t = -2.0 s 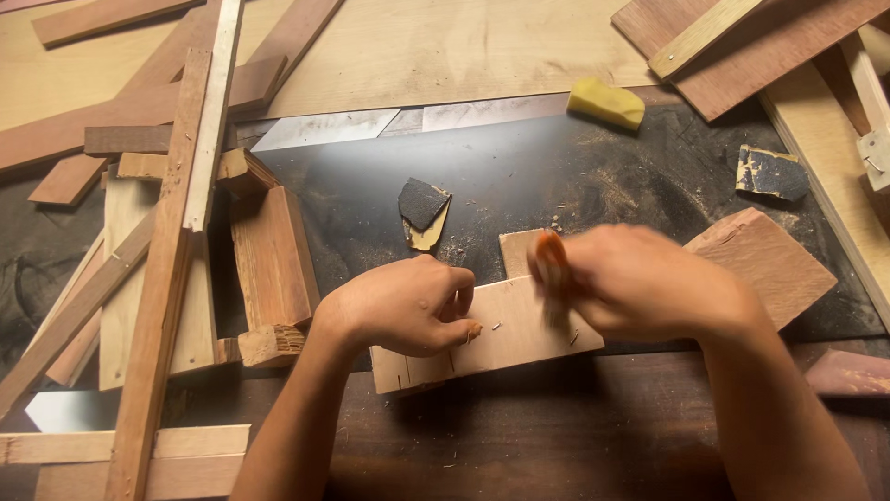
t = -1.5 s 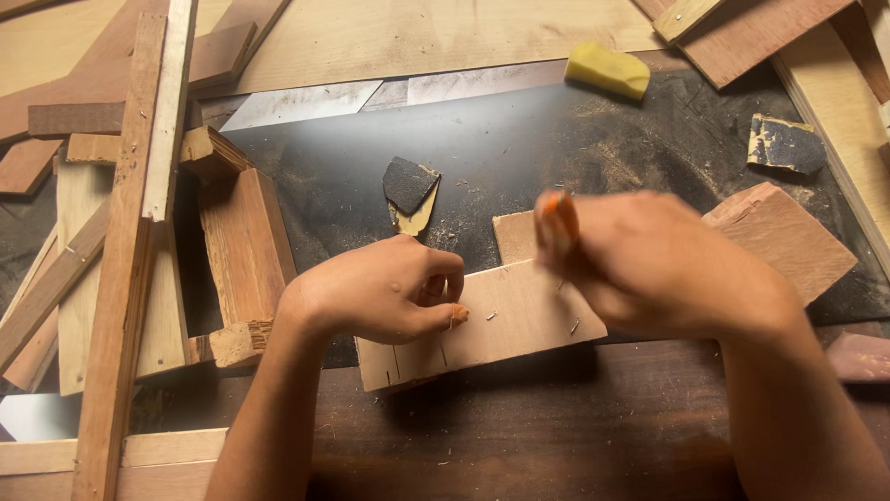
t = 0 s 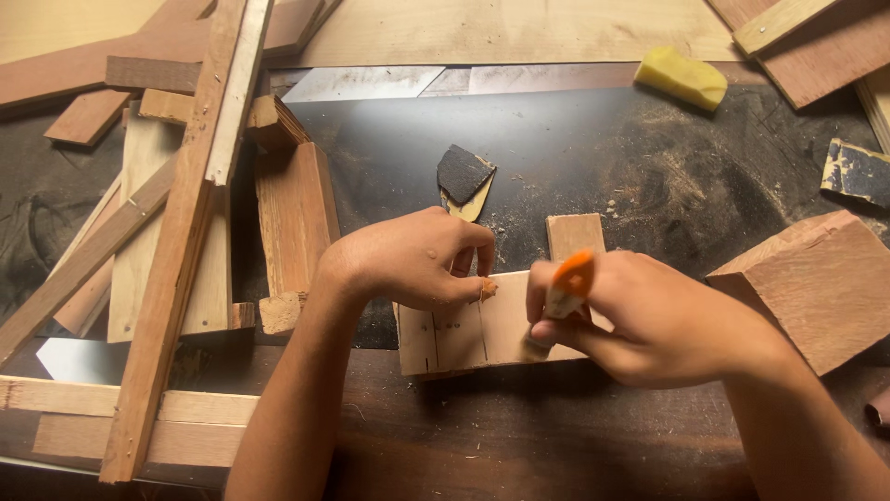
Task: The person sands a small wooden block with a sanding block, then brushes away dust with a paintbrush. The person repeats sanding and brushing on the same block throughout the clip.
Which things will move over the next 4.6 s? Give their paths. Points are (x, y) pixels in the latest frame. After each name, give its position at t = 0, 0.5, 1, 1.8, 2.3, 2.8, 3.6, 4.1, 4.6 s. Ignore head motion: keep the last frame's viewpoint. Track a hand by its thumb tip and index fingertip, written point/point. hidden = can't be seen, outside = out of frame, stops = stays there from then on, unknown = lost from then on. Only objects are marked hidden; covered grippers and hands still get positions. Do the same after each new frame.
paintbrush with orange-tipped handle: (560, 299) (564, 264) (575, 247) (566, 301) (564, 255) (547, 289) (567, 277) (544, 219) (525, 210)
folded black and yellow sandpaper: (466, 181) (466, 181) (466, 181) (466, 181) (466, 181) (466, 181) (466, 181) (466, 181) (484, 188)
left hand: (486, 293)/(470, 279) (486, 294)/(472, 280) (486, 298)/(472, 280) (485, 296)/(471, 280) (482, 295)/(470, 280) (483, 295)/(469, 279) (473, 282)/(460, 265) (468, 247)/(470, 224) (500, 237)/(482, 212)
right hand: (533, 332)/(552, 332) (542, 283)/(553, 292) (574, 251)/(589, 265) (526, 332)/(541, 330) (536, 272)/(552, 287) (531, 301)/(539, 310) (520, 304)/(529, 309) (559, 246)/(522, 232) (544, 237)/(550, 195)

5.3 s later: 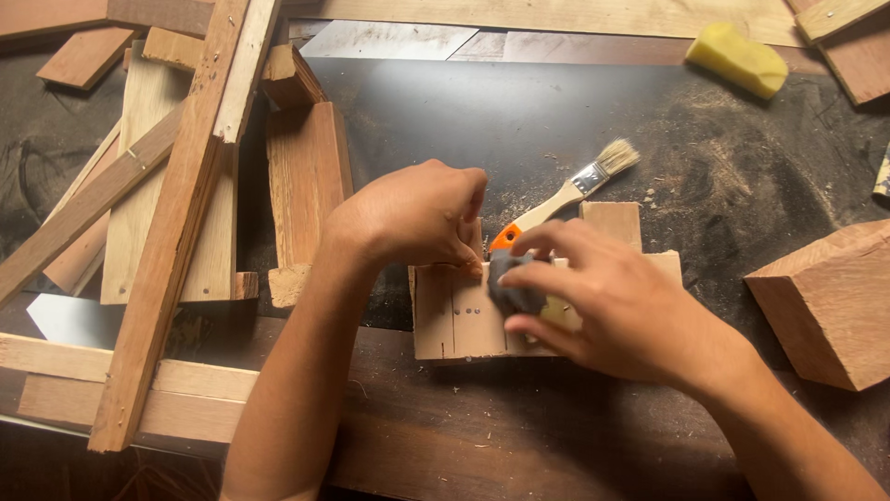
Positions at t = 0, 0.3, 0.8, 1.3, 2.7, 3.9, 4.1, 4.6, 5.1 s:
folded black and yellow sandpaper: (517, 285) (482, 278) (501, 261) (459, 315) (491, 321) (503, 345) (510, 292) (511, 320) (513, 350)
left hand: (479, 273)/(464, 218) (453, 276)/(443, 213) (450, 274)/(432, 207) (447, 279)/(431, 207) (443, 272)/(421, 197) (455, 281)/(435, 205) (457, 284)/(435, 205) (451, 274)/(434, 202) (447, 274)/(432, 208)
right hand: (514, 331)/(512, 288) (503, 339)/(481, 295) (512, 286)/(493, 259) (497, 355)/(468, 331) (532, 365)/(503, 357) (544, 388)/(530, 379) (532, 343)/(527, 333) (550, 368)/(530, 357) (556, 390)/(536, 379)

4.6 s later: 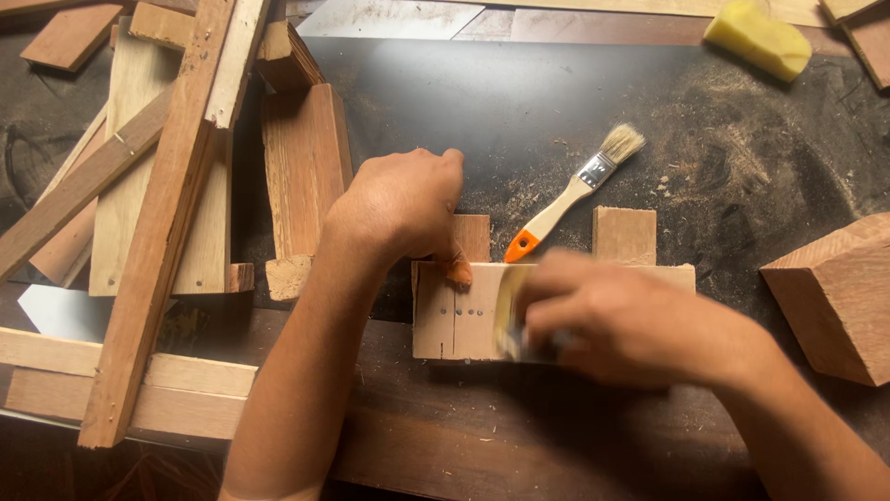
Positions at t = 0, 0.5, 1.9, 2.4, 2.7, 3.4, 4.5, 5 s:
folded black and yellow sandpaper: (516, 315) (518, 346) (529, 299) (532, 285) (537, 275) (540, 339) (518, 315) (520, 278)
small nailed wooden block with two legs: (553, 312) (555, 307) (553, 313) (553, 316) (555, 314) (545, 315) (537, 286) (495, 291)
left hand: (453, 265)/(435, 191) (448, 266)/(432, 197) (453, 261)/(435, 189) (460, 272)/(435, 193) (457, 278)/(433, 194) (503, 292)/(508, 241) (495, 288)/(475, 226) (473, 296)/(466, 223)
right hand: (555, 364)/(535, 352) (561, 386)/(541, 375) (560, 353)/(544, 347) (555, 339)/(544, 325) (575, 323)/(545, 306) (581, 370)/(558, 370) (557, 323)/(532, 342) (569, 316)/(529, 309)

